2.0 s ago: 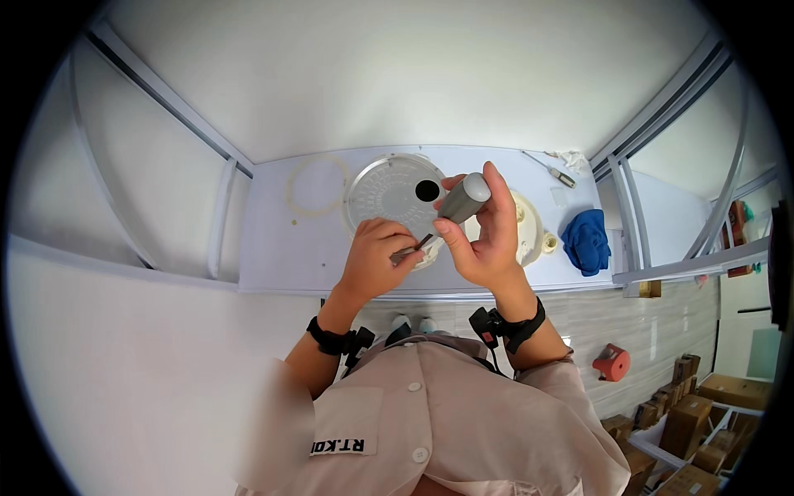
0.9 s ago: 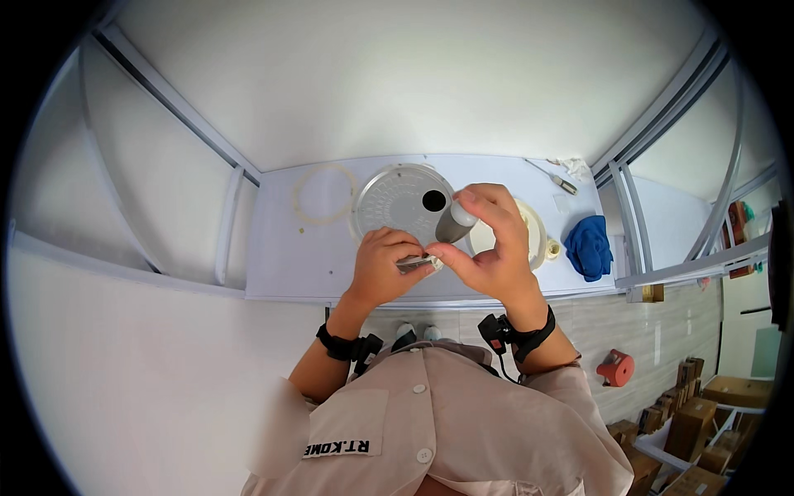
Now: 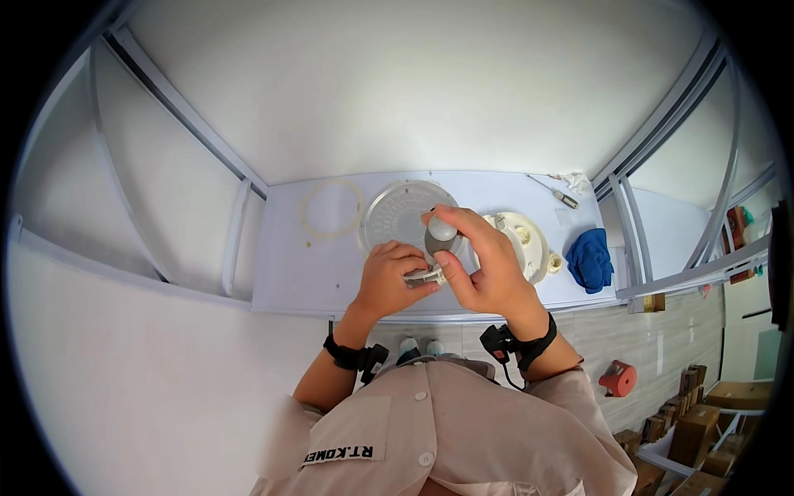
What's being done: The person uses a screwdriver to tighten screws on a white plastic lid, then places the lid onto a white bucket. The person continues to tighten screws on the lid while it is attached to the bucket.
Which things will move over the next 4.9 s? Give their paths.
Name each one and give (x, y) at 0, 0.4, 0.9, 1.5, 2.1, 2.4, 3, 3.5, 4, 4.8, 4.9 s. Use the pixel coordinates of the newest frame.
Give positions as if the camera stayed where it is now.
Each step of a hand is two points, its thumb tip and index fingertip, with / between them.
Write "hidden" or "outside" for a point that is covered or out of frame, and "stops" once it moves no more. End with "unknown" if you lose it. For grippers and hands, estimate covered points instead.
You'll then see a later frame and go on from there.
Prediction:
large gray-handled screwdriver: (440, 242) (451, 233) (435, 238) (440, 236) (447, 236) (442, 247) (443, 246) (445, 243) (447, 239) (455, 235) (454, 240)
left hand: (433, 286)/(423, 272) (437, 284)/(425, 271) (435, 284)/(428, 266) (435, 286)/(426, 265) (434, 288)/(426, 267) (433, 287)/(424, 268) (434, 282)/(421, 269) (434, 277)/(422, 267) (433, 277)/(421, 267) (420, 276)/(423, 267) (420, 276)/(423, 267)
right hand: (437, 255)/(433, 212) (443, 240)/(452, 203) (431, 252)/(428, 214) (435, 245)/(431, 213) (440, 245)/(443, 210) (435, 260)/(431, 224) (446, 253)/(437, 220) (444, 253)/(440, 212) (444, 251)/(444, 212) (450, 246)/(452, 198) (448, 251)/(450, 201)

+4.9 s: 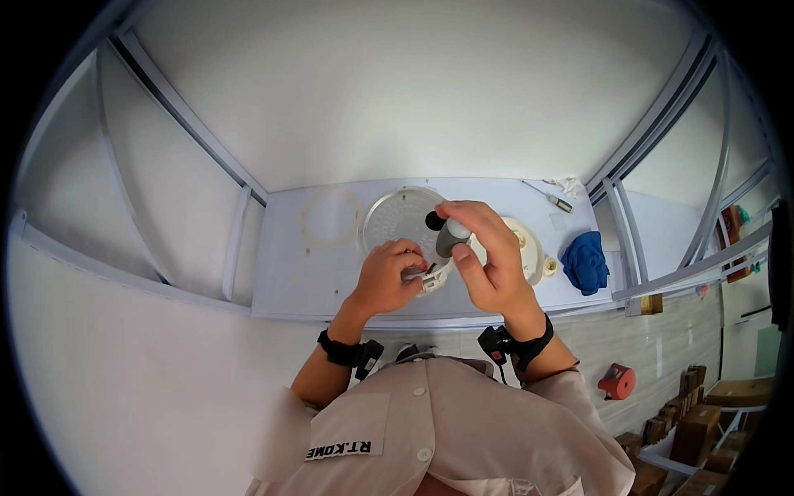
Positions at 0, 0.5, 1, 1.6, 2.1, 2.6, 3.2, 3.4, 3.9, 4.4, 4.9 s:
large gray-handled screwdriver: (450, 241) (449, 247) (451, 230) (467, 221) (503, 213) (509, 213) (479, 223) (470, 224) (465, 224) (459, 223) (449, 230)
small slim metal tool: (413, 273) (412, 272) (411, 271) (410, 269) (416, 272) (418, 263) (382, 262) (383, 277) (419, 268) stops
left hand: (418, 279)/(421, 271) (419, 280)/(422, 270) (426, 279)/(422, 267) (425, 274)/(421, 267) (430, 273)/(430, 265) (427, 280)/(432, 273) (383, 273)/(394, 271) (396, 276)/(398, 267) (432, 267)/(430, 256) stops
right hand: (445, 252)/(446, 204) (445, 250)/(442, 203) (439, 245)/(456, 181) (457, 234)/(486, 178) (500, 215)/(541, 173) (507, 216)/(546, 175) (468, 231)/(499, 183) (457, 236)/(485, 188) (450, 237)/(477, 192) (443, 239)/(465, 199) (436, 250)/(443, 205)

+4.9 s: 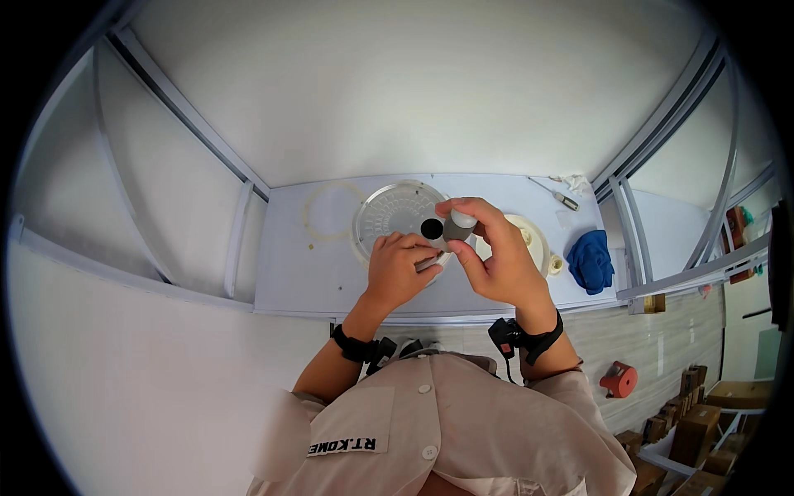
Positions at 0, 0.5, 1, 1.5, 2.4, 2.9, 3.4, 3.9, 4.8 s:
large gray-handled screwdriver: (457, 229) (457, 227) (454, 229) (451, 232) (461, 231) (451, 230) (442, 239) (447, 237) (447, 235)
right hand: (443, 249)/(450, 204) (453, 238)/(456, 203) (452, 232)/(448, 203) (451, 235)/(448, 206) (453, 233)/(455, 199) (452, 233)/(444, 200) (444, 244)/(437, 216) (436, 240)/(441, 213) (439, 249)/(437, 201)

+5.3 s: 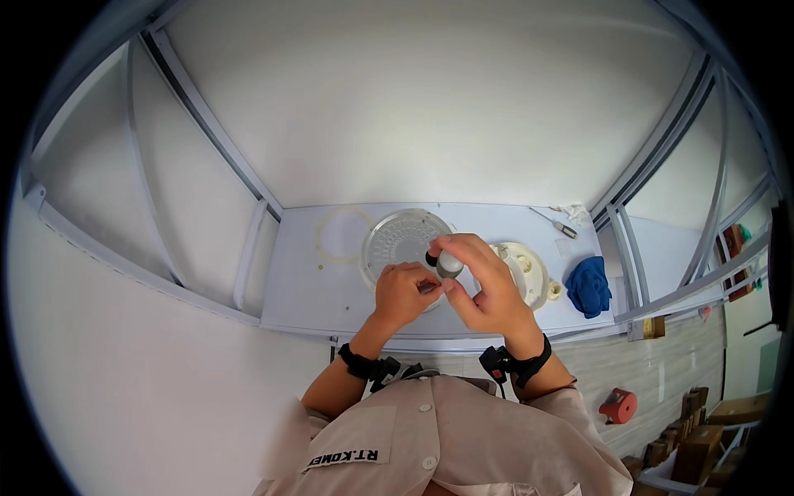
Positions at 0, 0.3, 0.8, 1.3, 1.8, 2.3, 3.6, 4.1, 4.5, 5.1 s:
large gray-handled screwdriver: (448, 267) (442, 269) (443, 268) (485, 250) (499, 248) (499, 245) (488, 258) (482, 255) (484, 256) (469, 257)
left hand: (441, 289)/(433, 288) (440, 287)/(432, 285) (438, 285)/(430, 284) (433, 288)/(430, 285) (439, 290)/(445, 274) (419, 300)/(431, 291) (453, 294)/(449, 274) stops
right hand: (447, 282)/(437, 238) (441, 290)/(432, 247) (436, 284)/(445, 239) (476, 259)/(515, 219) (490, 254)/(530, 218) (492, 251)/(526, 214) (481, 266)/(514, 227) (470, 264)/(497, 227) (470, 266)/(498, 228) (460, 272)/(469, 236)

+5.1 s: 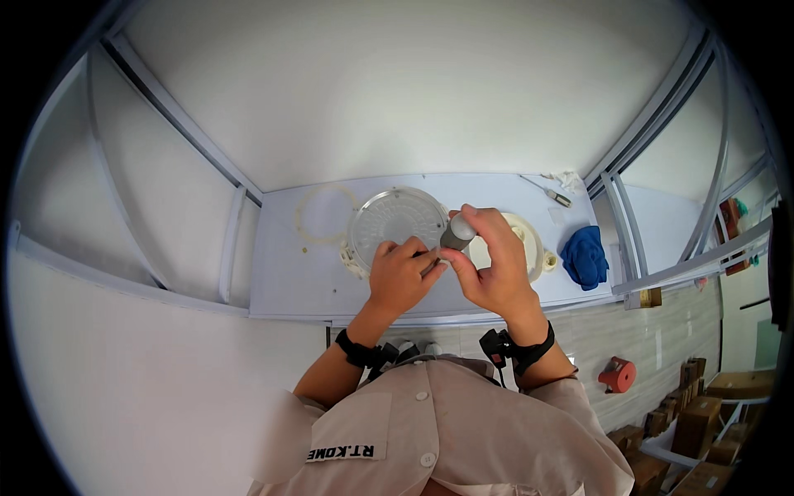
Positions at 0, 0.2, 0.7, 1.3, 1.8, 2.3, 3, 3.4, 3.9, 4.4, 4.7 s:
left hand: (441, 266)/(437, 255) (439, 266)/(435, 256) (440, 267)/(435, 254) (430, 275)/(412, 234) (442, 269)/(433, 251) (442, 265)/(432, 260) stops
right hand: (447, 252)/(454, 213) (443, 262)/(440, 225) (450, 251)/(454, 217) (456, 242)/(457, 207) (448, 246)/(458, 202) (460, 244)/(456, 213) (453, 243)/(457, 207) (448, 247)/(452, 213) (447, 246)/(445, 219) (451, 245)/(452, 201) (447, 248)/(453, 196)

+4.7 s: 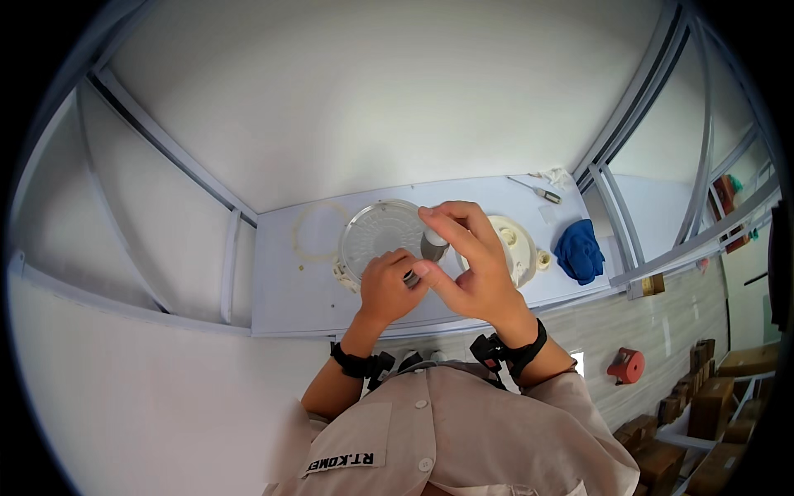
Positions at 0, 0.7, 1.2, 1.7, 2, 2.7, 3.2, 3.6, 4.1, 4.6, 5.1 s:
large gray-handled screwdriver: (433, 246) (440, 236) (450, 237) (485, 233) (490, 233) (492, 242) (498, 253) (496, 272) (469, 291) (449, 278) (443, 273)
left hand: (424, 274)/(419, 271) (426, 273)/(418, 272) (426, 272)/(417, 273) (430, 270)/(419, 272) (429, 267)/(415, 271) (424, 259)/(417, 258) (465, 278)/(458, 269) (488, 280)/(482, 277) (473, 294)/(462, 283) (453, 296)/(443, 274) (444, 304)/(435, 285)
right hand: (430, 256)/(429, 206) (432, 249)/(447, 192) (446, 252)/(454, 204) (478, 243)/(510, 204) (484, 243)/(516, 205) (487, 248)/(525, 226) (500, 258)/(540, 248) (502, 289)/(514, 271) (471, 318)/(479, 311) (450, 299)/(456, 298) (439, 296)/(451, 288)

